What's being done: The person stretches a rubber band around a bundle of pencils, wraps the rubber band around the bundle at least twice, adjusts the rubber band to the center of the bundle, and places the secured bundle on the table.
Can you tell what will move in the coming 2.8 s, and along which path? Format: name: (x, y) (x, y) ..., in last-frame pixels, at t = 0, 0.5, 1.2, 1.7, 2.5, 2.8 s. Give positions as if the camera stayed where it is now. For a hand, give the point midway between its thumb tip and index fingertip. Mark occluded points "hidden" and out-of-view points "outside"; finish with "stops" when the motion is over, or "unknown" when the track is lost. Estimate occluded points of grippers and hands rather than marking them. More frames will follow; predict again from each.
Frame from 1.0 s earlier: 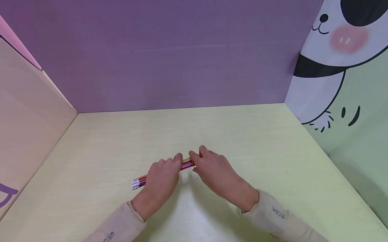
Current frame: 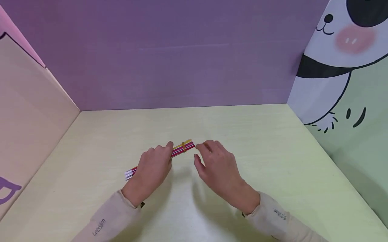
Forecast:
bundle of colored pencils: (162, 159) (175, 159) (184, 148) (189, 155) (193, 156) (192, 157)
yellow rubber band: (184, 147) (197, 149) (213, 140) (209, 149) (206, 155) (207, 154)
left hand: (165, 156) (175, 158) (165, 132) (170, 138) (172, 138) (174, 138)
right hand: (191, 152) (191, 149) (205, 141) (198, 150) (202, 154) (204, 153)

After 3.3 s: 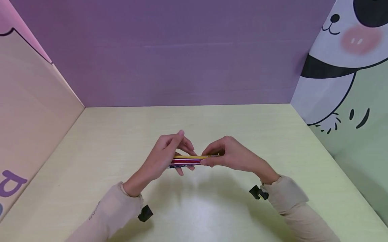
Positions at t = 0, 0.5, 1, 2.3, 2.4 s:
bundle of colored pencils: (191, 161) (198, 153) (199, 154) (200, 155) hidden
left hand: (184, 141) (191, 155) (188, 162) (188, 149) unknown
right hand: (197, 161) (203, 152) (209, 157) (203, 156) unknown

